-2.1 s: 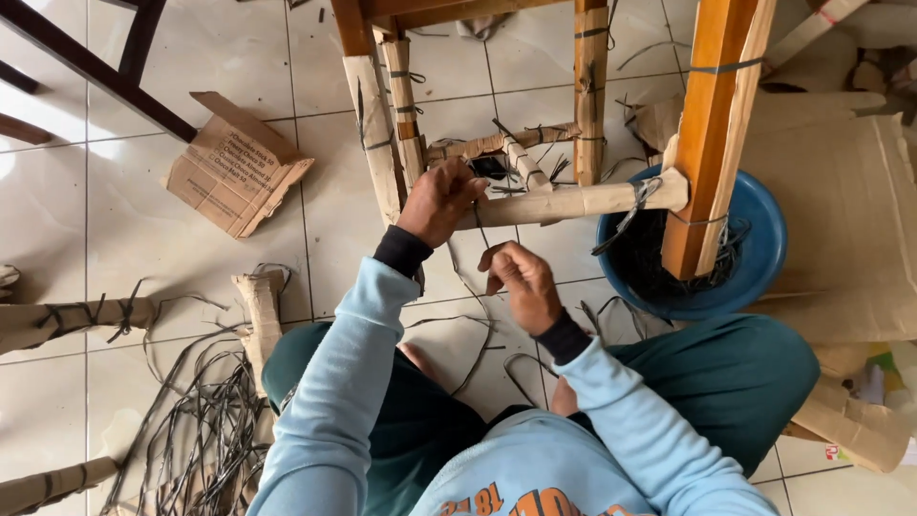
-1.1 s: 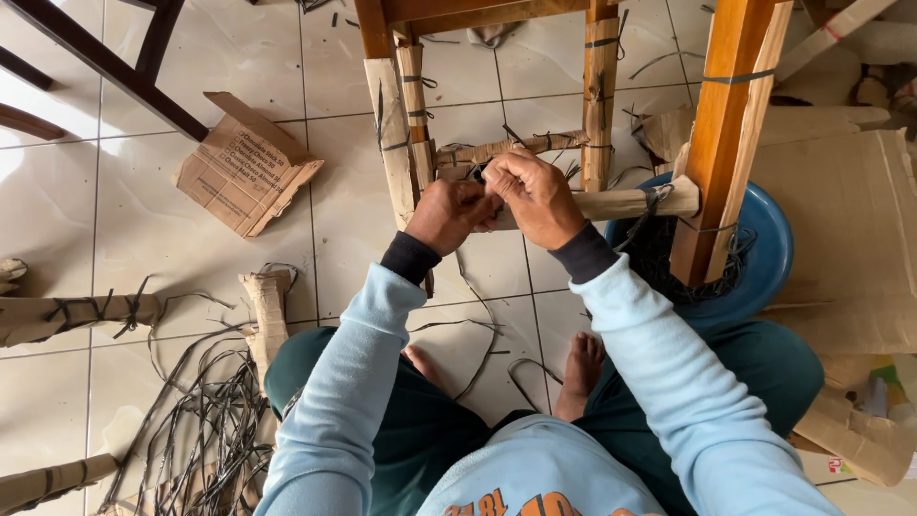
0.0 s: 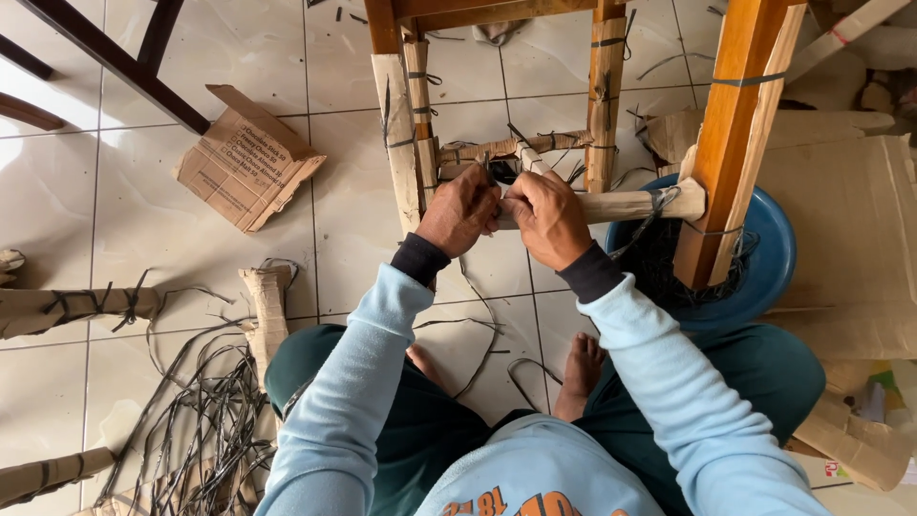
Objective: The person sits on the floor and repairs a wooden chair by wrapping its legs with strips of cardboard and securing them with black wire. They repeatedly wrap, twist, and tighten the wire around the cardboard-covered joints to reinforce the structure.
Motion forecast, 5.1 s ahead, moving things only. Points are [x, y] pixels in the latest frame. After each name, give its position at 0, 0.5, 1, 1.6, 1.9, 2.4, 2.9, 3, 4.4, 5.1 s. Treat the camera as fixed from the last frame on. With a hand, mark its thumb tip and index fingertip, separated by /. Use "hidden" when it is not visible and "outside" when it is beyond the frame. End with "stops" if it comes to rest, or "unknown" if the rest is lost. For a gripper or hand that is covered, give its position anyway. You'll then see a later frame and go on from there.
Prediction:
wooden chair with cardboard-wrapped legs: [553, 103] [553, 103] [553, 103] [553, 103] [553, 103] [553, 103] [553, 103] [553, 103] [561, 72] [585, 89]
black tie strip: [494, 189] [500, 196] [494, 194] [498, 195] [489, 199] [487, 199] [487, 197] [486, 197] [513, 209] [513, 209]
left hand: [498, 191]/[495, 199] [498, 193]/[498, 192] [486, 196]/[485, 176] [490, 207]/[488, 171] [484, 209]/[479, 194] [494, 210]/[492, 208] [490, 208]/[489, 212] [486, 209]/[486, 213] [416, 190]/[427, 208] [523, 220]/[486, 170]
right hand: [505, 199]/[512, 202] [510, 202]/[514, 200] [505, 207]/[494, 198] [504, 205]/[503, 199] [504, 196]/[503, 200] [502, 197]/[503, 200] [503, 197]/[503, 197] [501, 195]/[503, 196] [717, 177]/[757, 169] [784, 209]/[754, 191]

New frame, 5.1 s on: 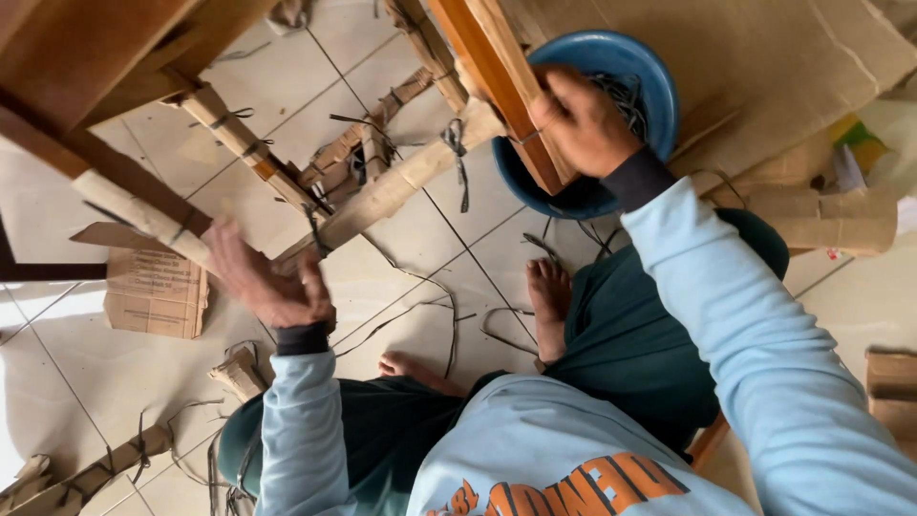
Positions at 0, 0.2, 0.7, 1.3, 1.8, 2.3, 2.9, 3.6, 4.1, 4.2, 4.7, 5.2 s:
black tie strip: hidden hidden [595, 146] [499, 238] [426, 293] [398, 283] [389, 300] [415, 262] [417, 214] [419, 209] [411, 148] [391, 189]
left hand: [308, 256]/[232, 238] [376, 222]/[345, 181] [376, 227]/[346, 190] [447, 257]/[455, 238] [367, 247]/[405, 268] [404, 284]/[413, 323] [316, 257]/[338, 262] [371, 229]/[393, 232] [381, 158]/[393, 163] [401, 157]/[408, 168] [397, 146]/[398, 153] [366, 174]/[377, 184]
right hand: [545, 97]/[536, 77] [593, 104]/[581, 118] [619, 130]/[605, 125] [554, 194]/[538, 200] [458, 288]/[458, 295] [400, 284]/[387, 268] [415, 315]/[427, 315] [436, 281]/[422, 293] [443, 185]/[430, 192] [436, 167]/[423, 178] [432, 165]/[432, 191] [426, 201]/[416, 219]

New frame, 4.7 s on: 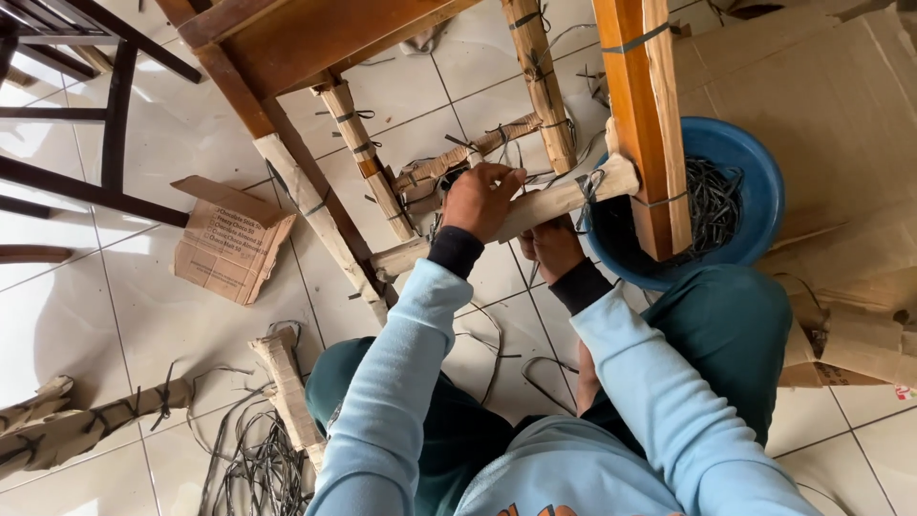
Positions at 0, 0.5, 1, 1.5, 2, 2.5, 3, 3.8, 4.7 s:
black tie strip: [527, 183] [512, 215] [528, 232] [523, 204] [514, 192] [513, 198] [514, 199] [511, 212] [514, 208]
left hand: [526, 179]/[520, 185] [505, 197]/[507, 208] [527, 221]/[531, 216] [530, 216]/[521, 223] [515, 195]/[517, 215] [517, 190]/[511, 214] [515, 185]/[516, 213] [518, 206]/[522, 204] [510, 201]/[518, 189]
right hand: [535, 203]/[528, 226] [534, 234]/[519, 248] [537, 247]/[533, 252] [531, 200]/[528, 201] [523, 212]/[518, 193] [522, 208]/[524, 209] [519, 206]/[523, 210] [508, 223]/[516, 226] [521, 220]/[529, 226]

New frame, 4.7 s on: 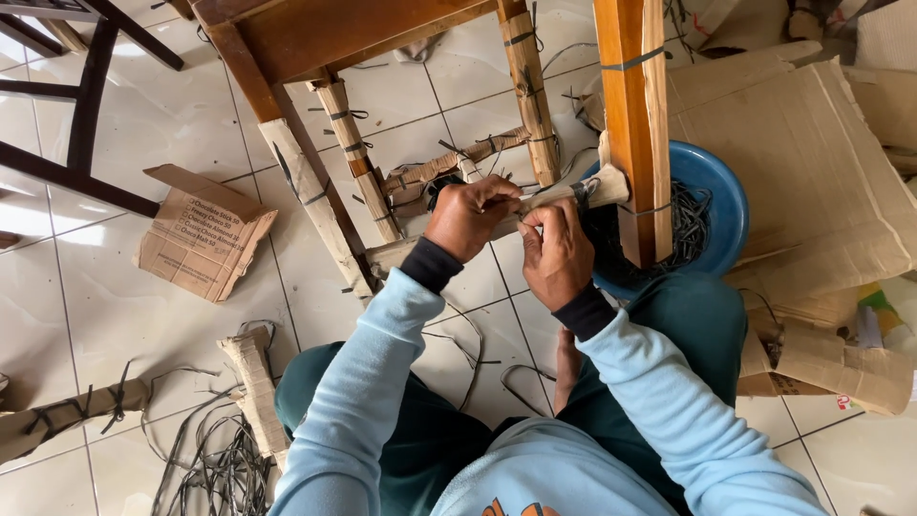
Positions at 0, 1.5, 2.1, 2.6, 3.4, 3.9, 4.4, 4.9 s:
left hand: [512, 203]/[521, 191] [514, 208]/[503, 183] [515, 208]/[501, 174] [518, 213]/[502, 168] [511, 205]/[494, 185] [508, 205]/[493, 176] [502, 198]/[507, 190] [505, 206]/[506, 207]
right hand: [522, 222]/[530, 227] [518, 220]/[515, 227] [518, 222]/[528, 218] [532, 217]/[533, 194] [537, 213]/[526, 198] [540, 228]/[538, 222] [538, 251]/[535, 245] [535, 246]/[529, 247]

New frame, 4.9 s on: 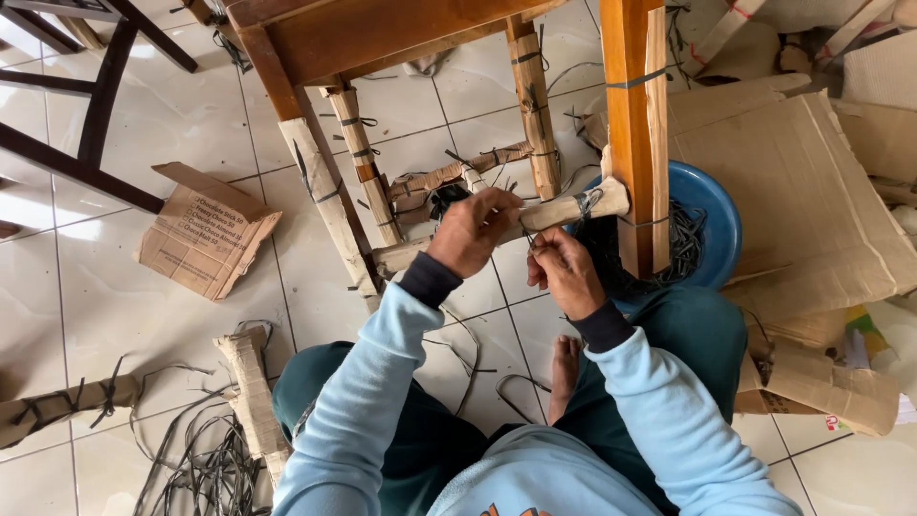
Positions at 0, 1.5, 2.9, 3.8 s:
wooden chair with cardboard-wrapped legs: [438, 122] [438, 122] [457, 112] [481, 212]
left hand: [512, 213]/[513, 215] [301, 240]/[310, 247] [373, 200]/[352, 195] [378, 287]/[369, 305]
right hand: [538, 253]/[533, 255] [662, 215]/[663, 196] [602, 82]/[621, 100] [681, 235]/[667, 245]

